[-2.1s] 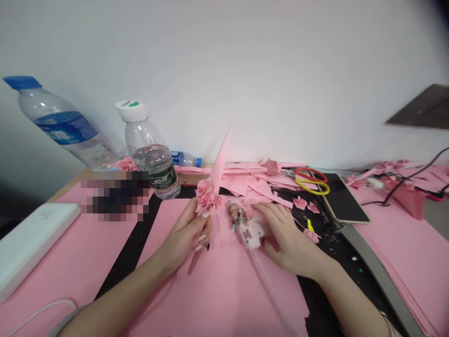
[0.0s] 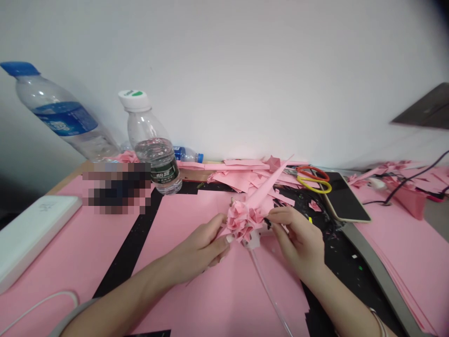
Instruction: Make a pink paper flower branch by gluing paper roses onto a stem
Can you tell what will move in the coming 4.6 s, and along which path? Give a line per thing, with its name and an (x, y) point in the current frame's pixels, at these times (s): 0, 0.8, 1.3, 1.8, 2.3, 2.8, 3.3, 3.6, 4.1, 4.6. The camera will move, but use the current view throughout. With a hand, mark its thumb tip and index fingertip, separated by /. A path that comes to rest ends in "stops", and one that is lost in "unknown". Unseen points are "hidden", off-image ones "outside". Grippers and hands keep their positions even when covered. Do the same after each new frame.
pink paper flower branch: (241, 218) (240, 218) (239, 217) (239, 217) (240, 217) (240, 216) (218, 192) (217, 194) (229, 205) (232, 207)
hot glue gun: (253, 239) (253, 239) (253, 239) (253, 239) (253, 239) (253, 239) (253, 239) (252, 230) (290, 201) (282, 209)
left hand: (236, 234)/(233, 240) (234, 231)/(230, 241) (235, 231)/(228, 243) (237, 233)/(228, 243) (237, 232)/(229, 242) (237, 232)/(231, 241) (217, 208)/(210, 217) (216, 208)/(209, 216) (224, 218)/(217, 226) (227, 222)/(221, 230)
right hand: (276, 220)/(268, 225) (264, 226)/(254, 231) (262, 227)/(251, 227) (261, 226)/(250, 229) (261, 227)/(251, 230) (262, 226)/(251, 231) (274, 231)/(262, 212) (271, 236)/(252, 218) (279, 213)/(274, 210) (274, 218)/(270, 220)

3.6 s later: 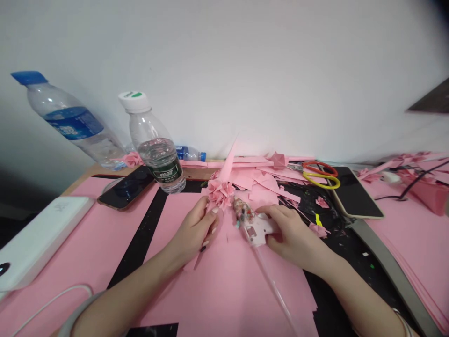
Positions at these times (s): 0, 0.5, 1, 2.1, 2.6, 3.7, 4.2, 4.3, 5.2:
pink paper flower branch: (220, 192) (233, 202) (235, 205) (219, 190) (224, 194) (224, 195) (224, 195) (225, 195) (228, 197)
hot glue gun: (255, 227) (294, 198) (286, 206) (262, 220) (255, 220) stops
small pink paper rose: (322, 202) (322, 202) (322, 202) (322, 202) (321, 201) (323, 203) (319, 200) (316, 199) (306, 203)
left hand: (220, 206)/(212, 214) (227, 216)/(220, 224) (231, 220)/(225, 228) (219, 206)/(214, 213) (220, 210)/(218, 215) stops
right hand: (276, 234)/(256, 216) (283, 210)/(278, 207) (279, 215)/(275, 218) (274, 227)/(262, 207) (327, 200)/(320, 199) (333, 203)/(328, 202) (330, 200)/(324, 202) (325, 200)/(319, 201) (314, 206)/(310, 206)

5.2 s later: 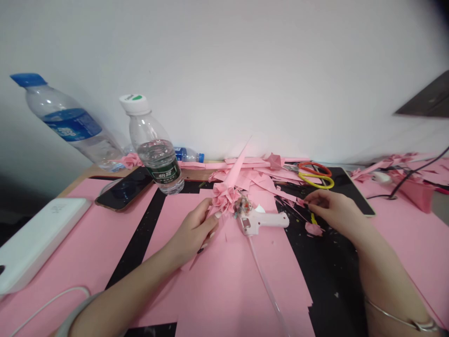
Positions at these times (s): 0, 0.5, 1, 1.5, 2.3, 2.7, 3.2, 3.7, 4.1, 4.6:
pink paper flower branch: (226, 197) (228, 198) (229, 199) (229, 199) (244, 218) stops
small pink paper rose: (301, 202) (303, 203) (302, 203) (302, 201) (259, 208) (255, 214) (253, 215) (253, 218) (254, 219) (256, 215)
left hand: (221, 212)/(216, 216) (225, 213)/(218, 220) (225, 213)/(217, 220) (225, 213)/(216, 221) (234, 234)/(225, 242) stops
right hand: (309, 205)/(306, 205) (312, 203)/(308, 205) (307, 205)/(306, 205) (313, 200)/(308, 201) (277, 213)/(271, 219) (271, 215)/(260, 217) (268, 216)/(258, 217) (266, 214)/(258, 221) (264, 215)/(258, 219) (268, 214)/(261, 213)

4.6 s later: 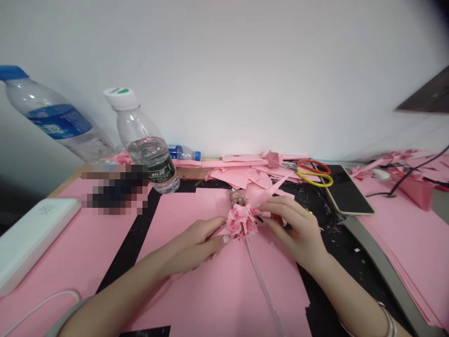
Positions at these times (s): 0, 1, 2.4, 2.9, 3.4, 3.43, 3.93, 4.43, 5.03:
pink paper flower branch: (242, 220) (242, 220) (227, 201) (230, 205) (232, 208) stops
hot glue gun: (239, 198) (239, 198) (253, 215) (289, 201) (285, 206) (285, 206) (290, 202) stops
left hand: (231, 236)/(222, 244) (231, 237)/(220, 244) (221, 215)/(219, 218) (224, 222)/(214, 229) (225, 225)/(221, 230) (225, 225)/(221, 231) (225, 226)/(217, 233) (226, 226)/(219, 233) (226, 226)/(221, 233)
right hand: (265, 213)/(258, 213) (266, 213)/(260, 215) (269, 223)/(255, 206) (280, 210)/(278, 210) (280, 215)/(278, 216) (280, 215)/(277, 215) (282, 211)/(281, 211) stops

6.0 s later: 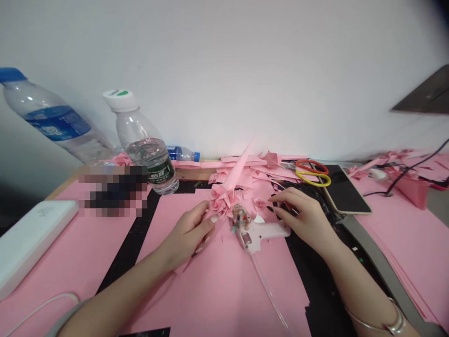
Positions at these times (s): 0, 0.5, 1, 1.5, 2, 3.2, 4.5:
pink paper flower branch: (224, 199) (236, 206) (237, 212) (238, 216) stops
small pink paper rose: (260, 204) (258, 203) (274, 198) (251, 207) (249, 211) stops
left hand: (219, 214)/(210, 222) (228, 223)/(215, 231) (229, 226)/(218, 235) (233, 230)/(216, 240) (232, 231)/(218, 241) (232, 233)/(219, 241) (233, 233)/(222, 242)
right hand: (272, 208)/(268, 204) (266, 202)/(261, 207) (288, 203)/(279, 204) (267, 210)/(257, 214) (262, 210)/(255, 217) stops

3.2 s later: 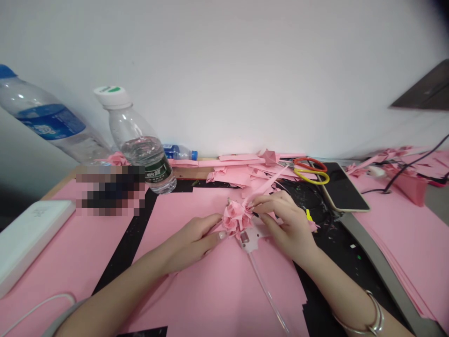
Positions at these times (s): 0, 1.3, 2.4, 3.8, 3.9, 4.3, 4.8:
pink paper flower branch: (236, 216) (236, 217) (218, 190) (232, 206) stops
hot glue gun: (248, 238) (248, 238) (248, 238) (286, 199) stops
left hand: (230, 232)/(217, 240) (231, 231)/(219, 240) (214, 209)/(203, 218) (221, 222)/(233, 208) (220, 222)/(233, 209) (221, 223)/(235, 208) (221, 223)/(234, 216)
right hand: (262, 209)/(254, 216) (261, 209)/(254, 213) (272, 234)/(251, 215) (275, 210)/(284, 216) (275, 210)/(286, 217) (275, 210)/(289, 217) (279, 208)/(287, 216)

